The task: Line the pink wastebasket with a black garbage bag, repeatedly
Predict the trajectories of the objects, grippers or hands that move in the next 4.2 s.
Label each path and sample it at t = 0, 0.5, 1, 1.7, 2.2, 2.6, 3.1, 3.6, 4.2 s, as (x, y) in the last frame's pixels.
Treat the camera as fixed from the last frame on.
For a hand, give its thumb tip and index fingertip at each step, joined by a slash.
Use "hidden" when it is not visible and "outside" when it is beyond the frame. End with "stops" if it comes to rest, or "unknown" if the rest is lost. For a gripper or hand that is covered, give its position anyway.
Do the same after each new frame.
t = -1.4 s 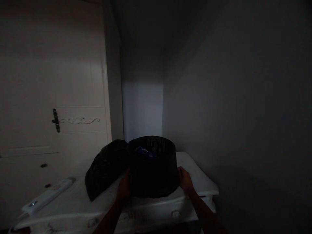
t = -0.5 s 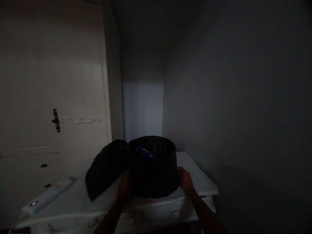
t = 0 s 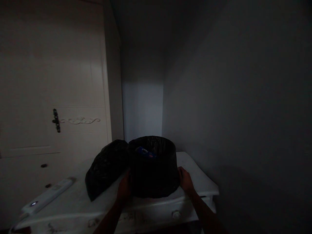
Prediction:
black garbage bag with trash: (153, 168) (153, 168) (153, 168) (151, 164) (150, 160) (151, 155) (154, 150) stops
left hand: (132, 176)/(133, 169) (132, 176)/(133, 169) (132, 176)/(133, 169) (121, 166)/(122, 159) (125, 161)/(119, 149) (133, 148)/(134, 143) (146, 136)/(146, 132) unknown
right hand: (178, 168)/(176, 172) (178, 169)/(176, 172) (177, 168)/(176, 172) (179, 161)/(175, 160) (171, 167)/(173, 154) (174, 157)/(172, 155) (170, 164)/(174, 152) (175, 142)/(170, 142) (152, 131)/(147, 130)

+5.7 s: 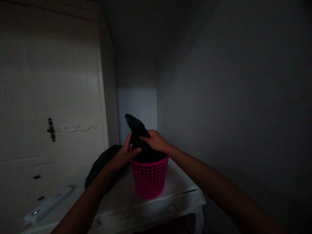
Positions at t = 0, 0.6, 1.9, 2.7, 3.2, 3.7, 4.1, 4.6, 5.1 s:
black garbage bag with trash: (145, 144) (145, 145) (149, 144) (151, 150) (145, 149) (143, 149) (140, 154) (138, 153) (171, 112)
left hand: (141, 146)/(137, 132) (131, 136)/(127, 134) (144, 132)/(145, 132) (147, 136)/(149, 136) (144, 135)/(144, 138) (142, 133)/(142, 139) (126, 143)/(128, 144) (153, 172)/(152, 167) (153, 166)/(151, 163)

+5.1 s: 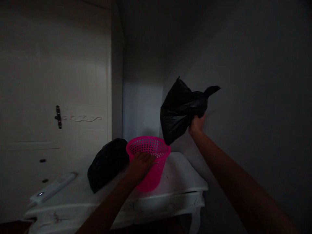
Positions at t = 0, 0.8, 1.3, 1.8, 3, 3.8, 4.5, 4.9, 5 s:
black garbage bag with trash: (182, 109) (185, 167) (192, 165) stops
empty black garbage bag: (108, 163) (109, 163) (116, 153) (130, 132) hidden (152, 146) (151, 146) (151, 149) (150, 150)
left hand: (156, 163)/(155, 160) (99, 162)/(102, 165) unknown
right hand: (194, 114)/(199, 106) (183, 153)/(185, 148) (172, 138)/(172, 136) (140, 130)/(136, 125) (152, 142)/(148, 132) (174, 146)/(169, 142) (174, 148)/(170, 142) (170, 152)/(166, 148) (169, 147)/(165, 145)

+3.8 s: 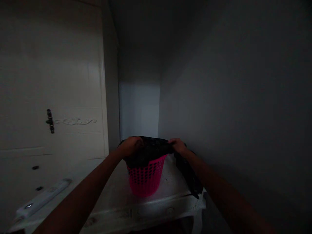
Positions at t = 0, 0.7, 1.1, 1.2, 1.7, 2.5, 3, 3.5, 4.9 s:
empty black garbage bag: (147, 150) (145, 150) (146, 153) (146, 153) (145, 154) (145, 162) stops
left hand: (138, 144)/(142, 143) (122, 154)/(121, 148) (128, 157)/(124, 150) (126, 154)/(125, 149) (127, 161)/(130, 160) (127, 181)/(120, 169) (125, 181)/(127, 176) (127, 181)/(129, 181) (127, 181)/(128, 181)
right hand: (172, 147)/(167, 143) (172, 150)/(168, 143) (168, 153)/(164, 150) (167, 148)/(163, 147) (161, 164)/(159, 162) (166, 177)/(163, 171) (166, 175)/(163, 170) unknown

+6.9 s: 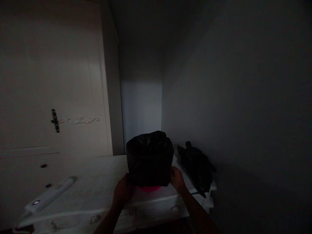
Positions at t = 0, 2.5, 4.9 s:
empty black garbage bag: (150, 161) (149, 157) (81, 123)
left hand: (131, 179)/(132, 179) (127, 176)/(129, 171) (100, 152)/(102, 147)
right hand: (171, 173)/(166, 169) (173, 170)/(169, 162) (174, 126)/(175, 125)

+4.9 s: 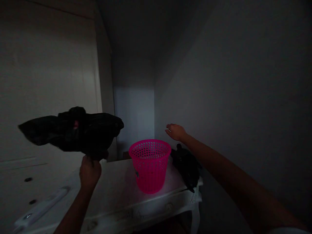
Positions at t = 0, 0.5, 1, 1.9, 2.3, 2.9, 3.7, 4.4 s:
black garbage bag with trash: (186, 166) (183, 166) (178, 123) (147, 144) (150, 148) (151, 150) (148, 146) (143, 157)
empty black garbage bag: (78, 132) (98, 175) (99, 172) (103, 174) stops
left hand: (96, 159)/(98, 154) (95, 193)/(99, 189) (127, 160)/(128, 157) (149, 155)/(148, 153) (144, 151)/(147, 148) (140, 143)/(140, 142) (133, 136)/(130, 135) (112, 154)/(108, 145)
right hand: (165, 131)/(166, 129) (184, 163)/(186, 159) (181, 119)/(180, 117) (156, 151)/(151, 145) (158, 156)/(159, 154) (162, 147)/(160, 145) (167, 132)/(166, 135) (166, 158)/(165, 149)

